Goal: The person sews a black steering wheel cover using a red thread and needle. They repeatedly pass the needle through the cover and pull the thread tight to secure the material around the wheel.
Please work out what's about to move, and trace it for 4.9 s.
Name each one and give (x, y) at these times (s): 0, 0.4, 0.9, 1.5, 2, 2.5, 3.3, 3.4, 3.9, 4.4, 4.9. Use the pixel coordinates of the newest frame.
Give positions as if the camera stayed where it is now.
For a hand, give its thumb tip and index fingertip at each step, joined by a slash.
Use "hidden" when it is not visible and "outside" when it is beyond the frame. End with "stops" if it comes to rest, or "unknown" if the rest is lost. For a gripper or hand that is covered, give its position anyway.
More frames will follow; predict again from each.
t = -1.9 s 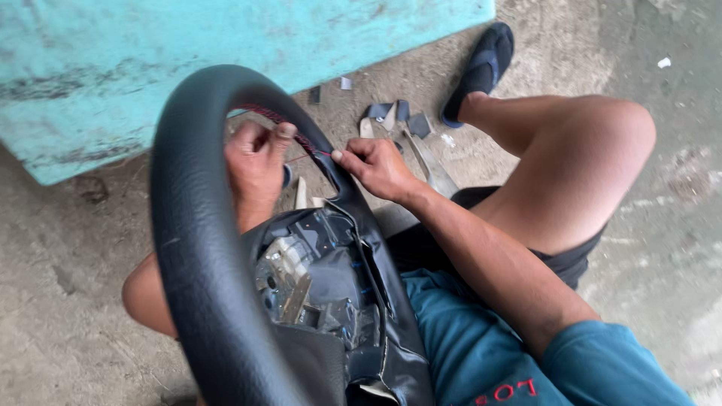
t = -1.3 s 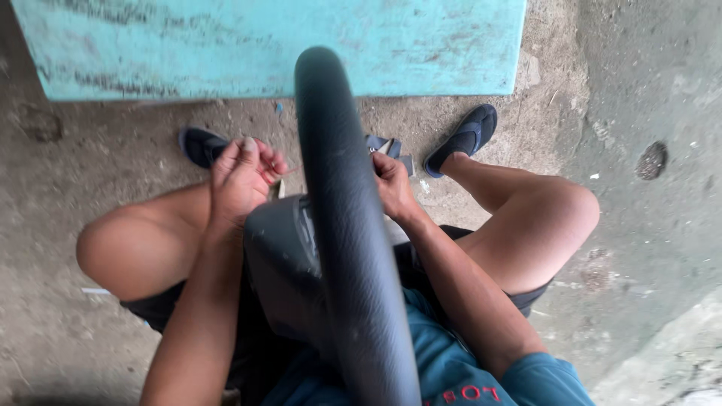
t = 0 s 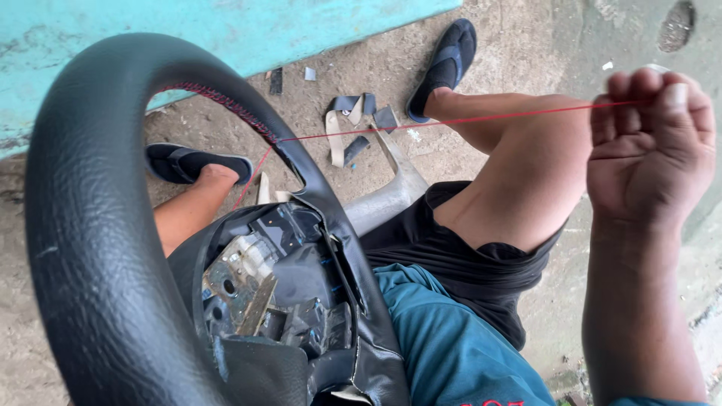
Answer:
red thread: (429, 123) (415, 148) (401, 150) (274, 147) (272, 148) (277, 147) (276, 149) (277, 148) (275, 149) (272, 155) (276, 145)
curved sewing needle: (654, 70) (607, 96) (591, 98) (288, 134) (286, 132) (307, 135) (271, 155) stops
left hand: (168, 308)/(170, 300) (204, 181)/(215, 173) (245, 161)/(249, 166) (251, 171)/(259, 164) (249, 174)/(253, 166) (250, 175)/(255, 164) (255, 175)/(260, 163) (256, 175)/(260, 163) (248, 169)/(255, 163) (251, 172)/(257, 165) (242, 172)/(255, 158)
right hand: (670, 98)/(662, 101) (624, 117)/(631, 111) (604, 112)/(606, 97) (294, 147)/(298, 142) (283, 157)/(292, 152) (276, 162)/(289, 159) (282, 159)/(294, 157) (282, 158)/(295, 157) (278, 159)/(292, 157) (276, 164)/(288, 161) (287, 168)/(289, 161)

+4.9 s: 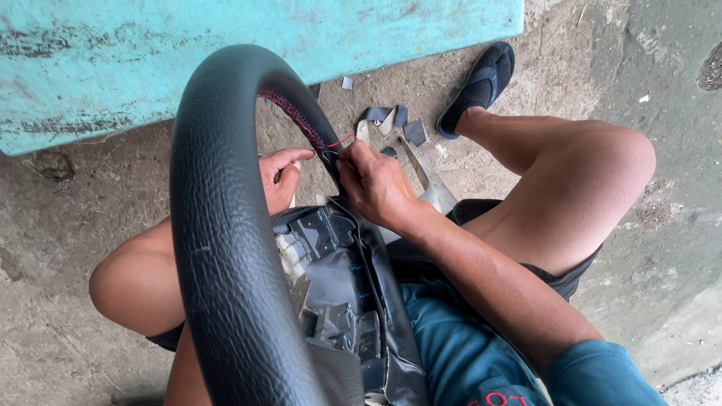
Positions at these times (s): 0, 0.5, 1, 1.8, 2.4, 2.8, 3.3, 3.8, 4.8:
red thread: (335, 143) (335, 149) (334, 148) (338, 150) (333, 148) (338, 150) (332, 150) (314, 152) (304, 185)
curved sewing needle: (324, 153) (317, 159) (307, 158) (305, 159) (304, 153) (311, 155) (304, 159) hidden hidden
left hand: (297, 165)/(311, 152) (315, 169)/(311, 167) (306, 167)/(297, 176) (300, 170)/(291, 171) (302, 169)/(292, 169) (307, 166)/(292, 171) (300, 170)/(289, 174) (216, 228)/(208, 226) (238, 229)/(237, 233)
right hand: (343, 168)/(346, 161) (336, 166)/(338, 157) (344, 198)/(351, 193) (391, 138)/(370, 115) (345, 152)/(351, 155) (356, 131)/(345, 135) (348, 129)/(352, 148) (363, 136)/(353, 136) (381, 125)/(378, 125)

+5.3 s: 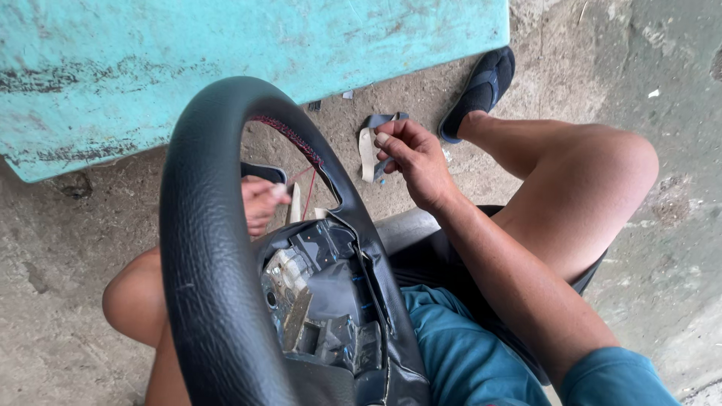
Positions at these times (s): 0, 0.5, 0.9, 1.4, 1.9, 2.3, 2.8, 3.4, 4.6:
red thread: (308, 192) (247, 148) (257, 138) (257, 147) (285, 178) (303, 176) (333, 194) (348, 191) (313, 206)
curved sewing needle: hidden hidden hidden (289, 197) (339, 216) (370, 187) (408, 154) (419, 128) (331, 182)
left hand: (287, 188)/(297, 203) (231, 170)/(225, 158) (171, 155)/(174, 165) (216, 161)/(220, 178) (214, 171)/(210, 187) (248, 149)/(254, 158) (291, 167)/(296, 172) (315, 183)/(317, 184) (308, 184)/(310, 184)
right hand: (383, 139)/(379, 136) (254, 203)/(237, 162) (270, 188)/(272, 175) (288, 165)/(282, 165) (357, 155)/(352, 144) (369, 201)/(365, 185) (419, 158)/(414, 153) (428, 134)/(423, 125) (364, 204)/(345, 189)

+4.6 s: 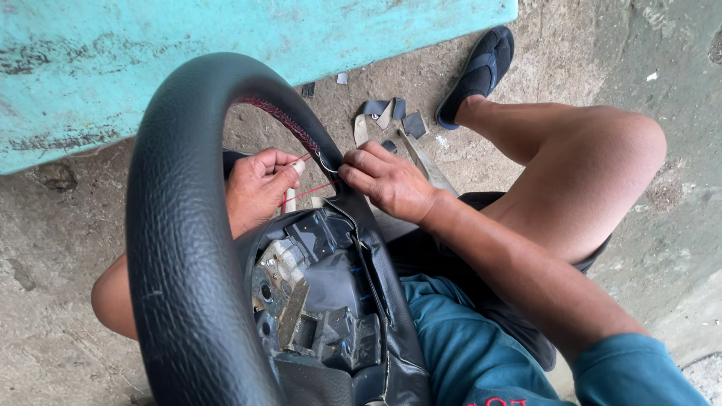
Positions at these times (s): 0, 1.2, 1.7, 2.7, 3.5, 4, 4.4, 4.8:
red thread: (307, 191) (316, 184) (316, 182) (316, 183) (313, 176) (311, 178) (321, 177) (312, 170)
curved sewing needle: (325, 165) (327, 165) (327, 164) (326, 163) (327, 158) (328, 158) (326, 149) (326, 144)
right hand: (360, 187)/(341, 172) (356, 193)/(340, 175) (355, 193)/(340, 175) (349, 194)/(339, 176) (345, 189)/(339, 169) (336, 175)/(334, 162) (340, 167)/(351, 143) (335, 145)/(337, 139)

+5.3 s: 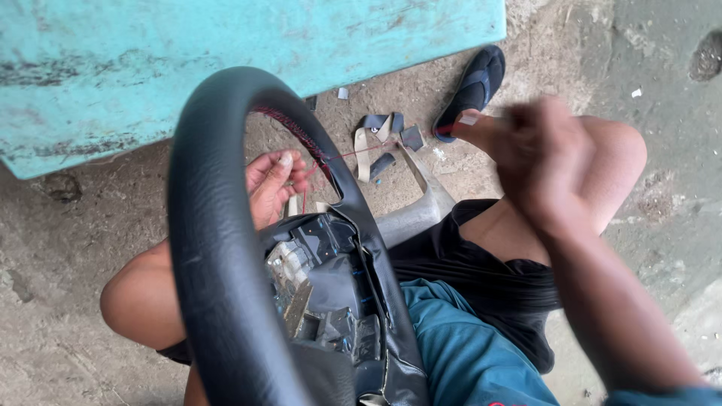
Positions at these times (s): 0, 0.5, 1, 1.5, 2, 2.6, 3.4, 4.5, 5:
red thread: (367, 148) (371, 169) (327, 165) (326, 162) (351, 153) (330, 166) (376, 109) (341, 164) (340, 164)
left hand: (284, 162)/(296, 160) (314, 184)/(319, 185) (278, 171)/(291, 169) (263, 159)/(274, 162) (276, 174)/(279, 195) (307, 175)/(314, 166) (280, 158)/(272, 128) (320, 168)/(311, 172) (322, 169)/(312, 172)
right hand: (507, 118)/(515, 126) (433, 170)/(434, 134) (351, 167)/(367, 176) (390, 105)/(386, 139) (428, 103)/(415, 122) (349, 175)/(325, 133) (328, 147)/(321, 124) (353, 178)/(355, 171) (353, 182)/(356, 173)

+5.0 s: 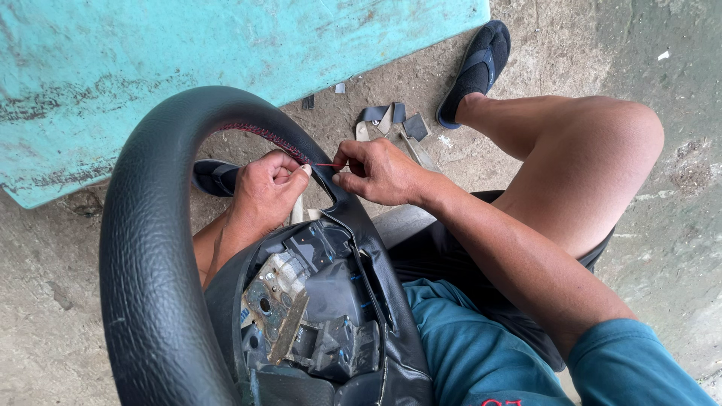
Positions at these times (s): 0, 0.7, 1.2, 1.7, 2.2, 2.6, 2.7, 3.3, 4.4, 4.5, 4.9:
left hand: (307, 171)/(299, 175) (307, 168)/(301, 176) (308, 166)/(300, 175) (303, 171)/(299, 175) (295, 178)/(301, 175) (299, 178)/(303, 175) (298, 180)/(298, 176) (302, 172)/(297, 164) (307, 168)/(302, 156) (306, 168)/(300, 150) (305, 170)/(301, 156)
right hand: (339, 182)/(342, 172) (331, 175)/(342, 176) (331, 172)/(337, 171) stops

